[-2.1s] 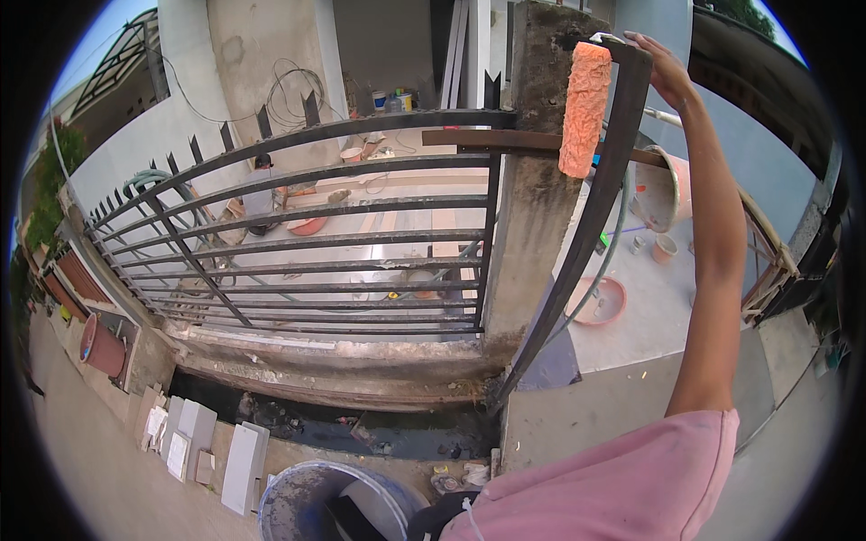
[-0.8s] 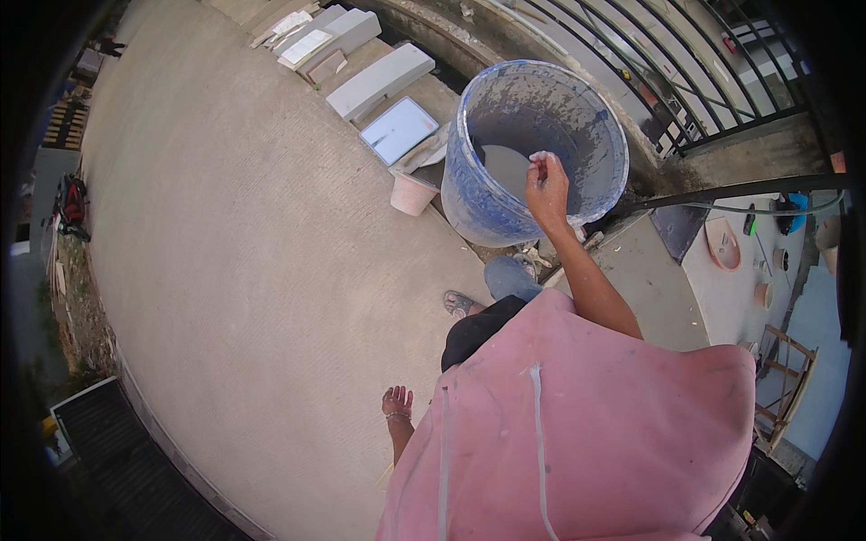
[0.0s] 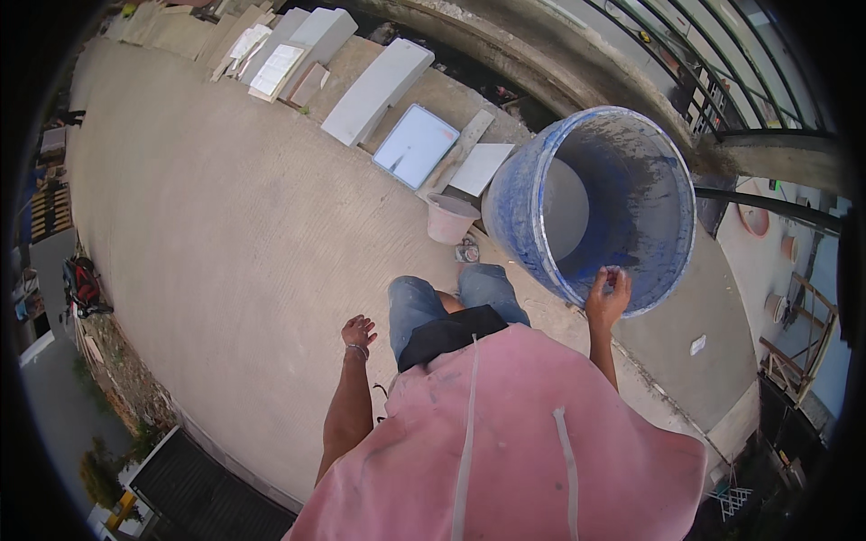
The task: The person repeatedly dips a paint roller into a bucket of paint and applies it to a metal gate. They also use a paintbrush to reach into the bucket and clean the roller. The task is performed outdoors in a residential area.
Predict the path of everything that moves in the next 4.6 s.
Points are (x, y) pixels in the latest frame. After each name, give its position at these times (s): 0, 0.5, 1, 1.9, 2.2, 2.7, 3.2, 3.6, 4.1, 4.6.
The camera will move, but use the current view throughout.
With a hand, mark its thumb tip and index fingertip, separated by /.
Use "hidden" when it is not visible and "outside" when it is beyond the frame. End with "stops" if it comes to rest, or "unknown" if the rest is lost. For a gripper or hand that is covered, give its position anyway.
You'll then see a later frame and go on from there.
orange paint roller with grey-blue handle: (405, 157) (405, 157) (405, 157) (413, 123) (406, 115) (506, 96) (645, 231) (579, 208) (519, 219) (513, 228)
left hand: (365, 318)/(365, 314) (388, 171)/(390, 172) (408, 171)/(403, 167) (399, 166)/(394, 156) (390, 165)/(389, 157) (410, 199)/(424, 190) (617, 271)/(615, 287) (560, 166)/(550, 133) (555, 150)/(538, 113) (549, 154)/(531, 119)
right hand: (605, 271)/(607, 273) (613, 306)/(619, 311) (636, 339)/(653, 347) (602, 343)/(620, 343) (596, 298)/(588, 300) (560, 267)/(558, 265) (615, 259)/(602, 267) (584, 237)/(581, 243) (515, 251)/(515, 253) (528, 246)/(527, 245)

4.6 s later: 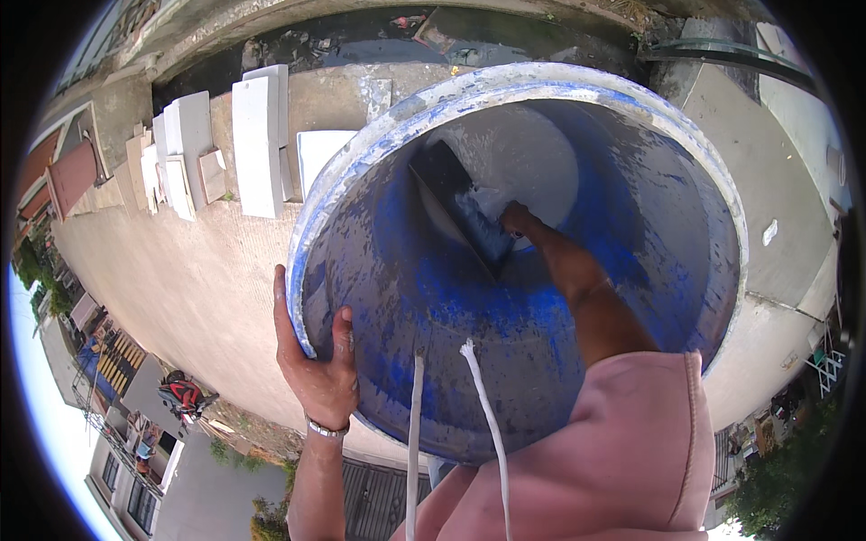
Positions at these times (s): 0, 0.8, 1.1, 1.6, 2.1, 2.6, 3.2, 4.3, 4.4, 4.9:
orange paint roller with grey-blue handle: (479, 216) (486, 217) (483, 235) (482, 221) hidden hidden hidden (503, 213) (503, 178) (487, 225)
left hand: (344, 310)/(282, 271) (346, 313)/(285, 268) (349, 310)/(282, 268) (347, 310)/(294, 268) (352, 306)/(297, 259) (344, 309)/(290, 263) (349, 307)/(286, 264) (345, 313)/(301, 278) (347, 310)/(296, 271) (347, 311)/(271, 278)
right hand: (508, 229)/(507, 226) (518, 239)/(516, 236) (514, 268)/(515, 267) (511, 260)/(507, 256) (504, 231)/(506, 233) (511, 217)/(511, 206) (518, 208)/(516, 204) (518, 237)/(517, 235) (523, 214)/(524, 213) (516, 257)/(512, 255)

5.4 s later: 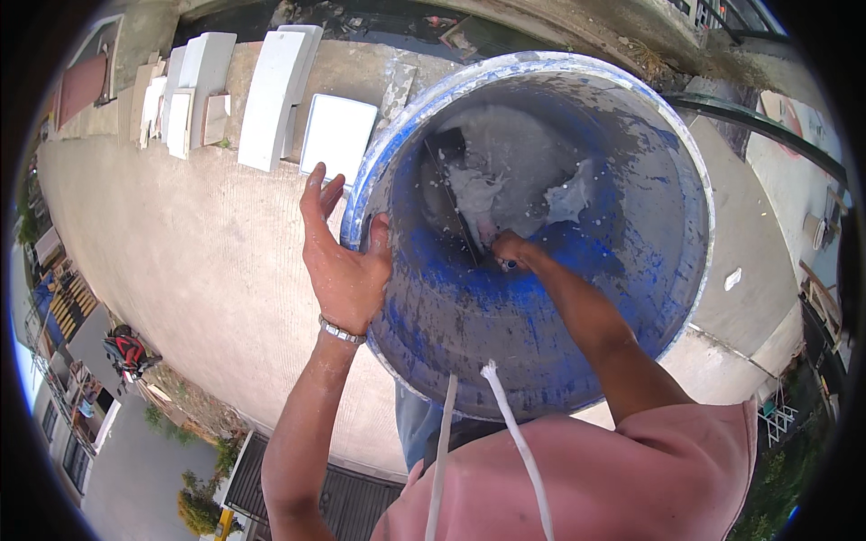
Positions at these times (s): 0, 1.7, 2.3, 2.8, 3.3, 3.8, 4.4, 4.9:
orange paint roller with grey-blue handle: (484, 227) hidden (505, 190) (462, 219) (541, 254) (582, 334) (569, 393) (607, 341)
left hand: (375, 223)/(321, 169) (388, 218)/(358, 159) (375, 225)/(345, 172) (391, 200)/(344, 160) (471, 239)/(439, 178) (666, 323)/(683, 276) (640, 381)/(688, 376) (588, 276)/(588, 239)
right hand: (494, 254)/(492, 255) (502, 226)/(501, 221) (495, 220)/(495, 214) (488, 248)/(492, 243) (579, 371)/(598, 345) (616, 427)/(639, 417) (645, 441)/(680, 379) (613, 421)/(638, 389)

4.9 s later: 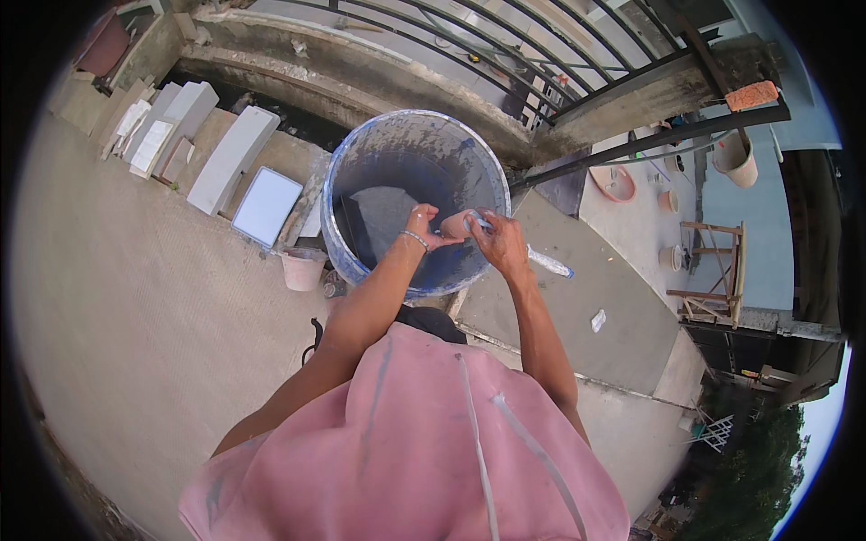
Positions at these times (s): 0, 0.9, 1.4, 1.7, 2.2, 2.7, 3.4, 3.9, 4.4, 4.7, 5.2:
orange paint roller with grey-blue handle: (457, 226) (421, 229) (423, 225) (425, 221) (434, 199) (423, 177) (448, 136) (457, 139) (457, 149) (449, 156) (489, 171)
left hand: (439, 206)/(438, 206) (411, 168)/(431, 169) (426, 173)/(427, 176) (426, 173)/(424, 177) (442, 133)/(445, 138) (439, 139)/(437, 141) (473, 93)/(471, 94) (481, 84)/(474, 83) (483, 102)/(481, 98) (479, 115)/(475, 114) (524, 124)/(533, 124)
right hand: (469, 220)/(476, 212) (422, 228)/(411, 242) (410, 234)/(418, 242) (414, 237)/(443, 223) (422, 216)/(422, 217) (415, 206)/(444, 188) (424, 166)/(424, 165) (439, 179)/(435, 159) (438, 179)/(440, 176) (425, 183)/(440, 170) (508, 153)/(456, 159)

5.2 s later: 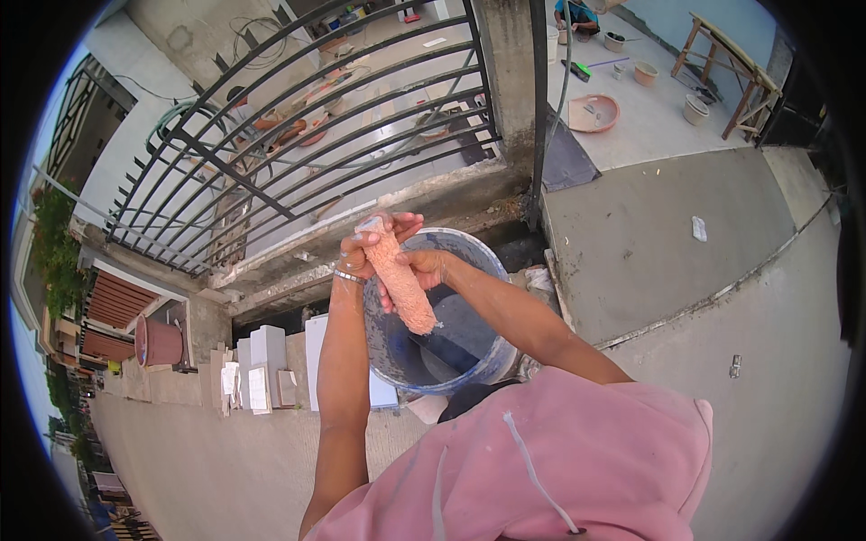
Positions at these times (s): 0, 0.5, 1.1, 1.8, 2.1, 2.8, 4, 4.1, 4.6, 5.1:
orange paint roller with grey-blue handle: (398, 277) (389, 273) (398, 283) (397, 264) (388, 273) (390, 270) (393, 269) (388, 270) (367, 261) (373, 265)
left hand: (376, 234)/(390, 221) (373, 218)/(370, 216) (363, 230)/(363, 228) (375, 227)/(370, 228) (348, 221)/(353, 214) (356, 219)/(357, 220) (359, 212)/(360, 202) (354, 212)/(352, 208) (363, 243)/(333, 253) (366, 244)/(364, 234)
right hand: (399, 253)/(382, 286) (368, 272)/(369, 273) (400, 277)/(391, 290) (400, 292)/(410, 267) (411, 256)/(390, 281) (404, 291)/(396, 286) (413, 290)/(400, 292) (400, 294)/(401, 294) (389, 295)/(402, 260) (386, 297)/(386, 283)

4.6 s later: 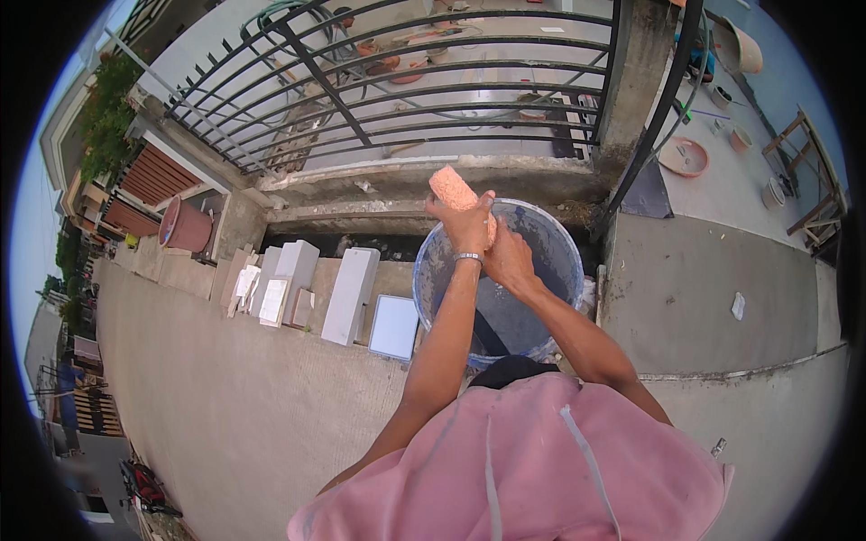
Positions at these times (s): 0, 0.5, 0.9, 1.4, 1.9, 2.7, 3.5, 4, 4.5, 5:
orange paint roller with grey-blue handle: (467, 210) (478, 216) (478, 226) (480, 235) (480, 217) (494, 245) (535, 230) (535, 209) (535, 204) (524, 212)
left hand: (468, 191)/(434, 189) (481, 193)/(478, 183) (475, 172)/(461, 176) (444, 188)/(462, 176) (503, 208)/(493, 208) (479, 218)/(506, 208) (545, 267)/(533, 248) (536, 244)/(511, 217) (532, 269)/(534, 249) (518, 251)/(538, 236)
right hand: (478, 251)/(500, 222) (481, 252)/(481, 239) (493, 257)/(509, 230) (489, 272)/(488, 263) (496, 261)/(516, 240) (527, 219)/(502, 233) (532, 183)/(539, 176) (554, 154)/(563, 150) (545, 145)/(554, 139) (530, 145)/(535, 137)

